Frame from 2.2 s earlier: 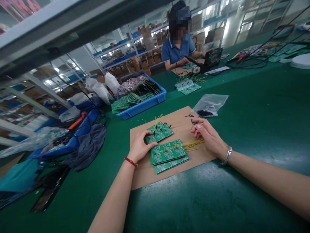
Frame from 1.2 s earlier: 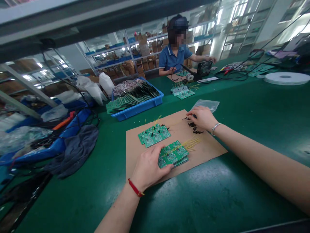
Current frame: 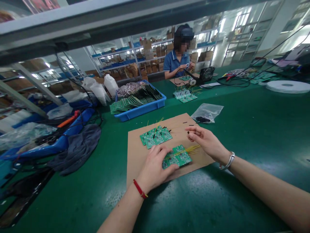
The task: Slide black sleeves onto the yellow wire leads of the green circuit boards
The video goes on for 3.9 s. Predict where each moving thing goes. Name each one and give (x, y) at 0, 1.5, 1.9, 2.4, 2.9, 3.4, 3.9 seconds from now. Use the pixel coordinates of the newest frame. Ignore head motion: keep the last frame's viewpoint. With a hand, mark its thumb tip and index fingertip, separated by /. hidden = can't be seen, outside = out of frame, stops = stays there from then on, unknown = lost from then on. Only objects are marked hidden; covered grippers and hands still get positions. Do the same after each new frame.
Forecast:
small black sleeve: (188, 133) (187, 138) (186, 140) (188, 141) (185, 143) (183, 148) (182, 148)
left hand: (177, 165)/(173, 152) (172, 155)/(173, 159) (173, 156)/(172, 157) (169, 152)/(169, 154) (176, 152)/(178, 150) (183, 152)/(181, 158) (181, 151)/(180, 157)
right hand: (188, 134)/(186, 132) (188, 139)/(185, 137) (186, 141)/(184, 139) (187, 140)/(185, 138) (186, 141)/(186, 140) (184, 145)/(186, 146) (184, 146)/(186, 147)

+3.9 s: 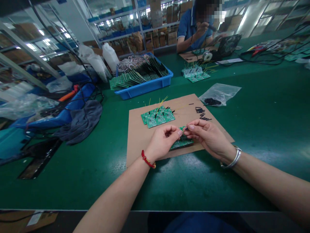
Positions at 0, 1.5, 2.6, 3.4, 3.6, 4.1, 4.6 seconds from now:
small black sleeve: (185, 128) (186, 131) (184, 132) (183, 132) (177, 132) (163, 131) (162, 134)
left hand: (184, 131)/(182, 137) (184, 134)/(183, 137) (182, 136)/(182, 139) (185, 136)/(182, 135) (177, 141)/(176, 133) (163, 132)/(167, 129) (162, 130)/(165, 134)
right hand: (188, 126)/(189, 127) (187, 128)/(190, 131) (184, 129)/(188, 131) (183, 132)/(186, 133) (179, 134)/(181, 134) (170, 130)/(165, 133) (188, 123)/(184, 124)

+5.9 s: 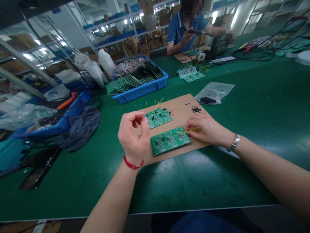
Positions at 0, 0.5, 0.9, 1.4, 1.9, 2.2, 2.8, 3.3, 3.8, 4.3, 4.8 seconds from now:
small black sleeve: hidden hidden hidden hidden hidden (202, 101) (190, 127) stops
left hand: (148, 121)/(148, 117) (181, 135)/(184, 131) (184, 128)/(187, 131) (182, 131)/(186, 135) (184, 133)/(188, 138) (183, 131)/(187, 132) (183, 131)/(183, 136) stops
right hand: (187, 132)/(188, 131) (187, 131)/(188, 131) (197, 109)/(195, 110) (192, 106)/(194, 107) (191, 109)/(193, 110) (201, 99)/(200, 101) (192, 123)/(193, 125) (190, 125)/(191, 127) stops

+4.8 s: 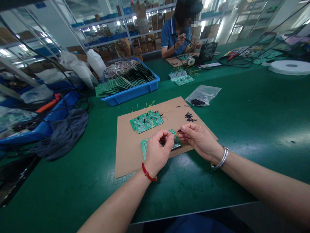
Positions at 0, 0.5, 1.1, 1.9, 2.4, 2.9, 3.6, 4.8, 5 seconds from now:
small black sleeve: (179, 131) (177, 133) hidden hidden (164, 139) (164, 139) hidden hidden hidden
small black sleeve: hidden hidden hidden hidden hidden hidden (200, 109) (191, 123) (191, 124)
left hand: (174, 136)/(173, 140) (176, 136)/(175, 140) (170, 136)/(170, 135) (169, 144)/(176, 139) (198, 169)/(202, 165) (200, 172)/(202, 170) (179, 132)/(180, 135) (186, 129)/(186, 134) (186, 129)/(186, 134)
right hand: (180, 127)/(182, 131) (178, 130)/(180, 133) (177, 126)/(176, 130) (190, 98)/(185, 99) (180, 102)/(182, 104) (186, 104)/(189, 106) (202, 110)/(198, 108) (194, 120)/(193, 121) (194, 120)/(193, 122)

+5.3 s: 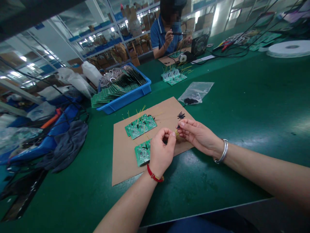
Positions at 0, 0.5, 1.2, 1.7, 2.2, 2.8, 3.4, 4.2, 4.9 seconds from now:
green circuit board with yellow leads: (154, 149) (154, 149) (154, 149) (154, 149) (154, 149) (154, 148) (152, 147) (141, 131) (137, 128)
small black sleeve: (178, 127) (178, 129) (175, 129) (175, 130) (172, 133) (169, 136) (167, 132) (152, 118) (143, 112)
left hand: (174, 133)/(175, 138) (175, 132)/(175, 137) (175, 132)/(174, 130) (175, 133)/(176, 134) (170, 134)/(171, 131) (150, 160)/(147, 140) (149, 157)/(147, 142) (137, 141)/(134, 130) (132, 138)/(129, 130)
right hand: (180, 123)/(181, 125) (179, 125)/(181, 127) (177, 129)/(172, 130) (178, 125)/(177, 126) (179, 122)/(178, 124) (182, 114)/(182, 117) (185, 113)/(185, 114) (174, 129)/(171, 128) (155, 146)/(153, 135)

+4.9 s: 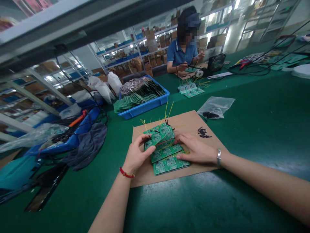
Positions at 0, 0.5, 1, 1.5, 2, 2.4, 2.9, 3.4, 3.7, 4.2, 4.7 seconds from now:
green circuit board with yellow leads: (171, 164) (171, 164) (172, 172) (172, 171) (172, 165) (173, 163) stops
green circuit board with yellow leads: (166, 153) (166, 150) (166, 159) (168, 156) (170, 155) hidden hidden hidden hidden hidden hidden
small black sleeve: (167, 122) (162, 118) (174, 128) (178, 131) stops
left hand: (155, 146)/(152, 137) (152, 146)/(147, 137) (158, 150)/(155, 139) (165, 149)/(160, 139) (168, 157)/(167, 156) (172, 160)/(172, 162) (171, 156)/(174, 158) (169, 156)/(171, 159) (170, 157)/(171, 161) (170, 156)/(173, 158) (175, 159)/(177, 162)
right hand: (177, 157)/(174, 145) (177, 155)/(172, 140) (186, 179)/(177, 155) (188, 183)/(178, 155) (187, 175)/(179, 149) (188, 152)/(186, 147) (207, 129)/(206, 129) (203, 129)/(199, 129) (202, 129)/(202, 130) (203, 129)/(203, 130) (204, 125)/(200, 124)

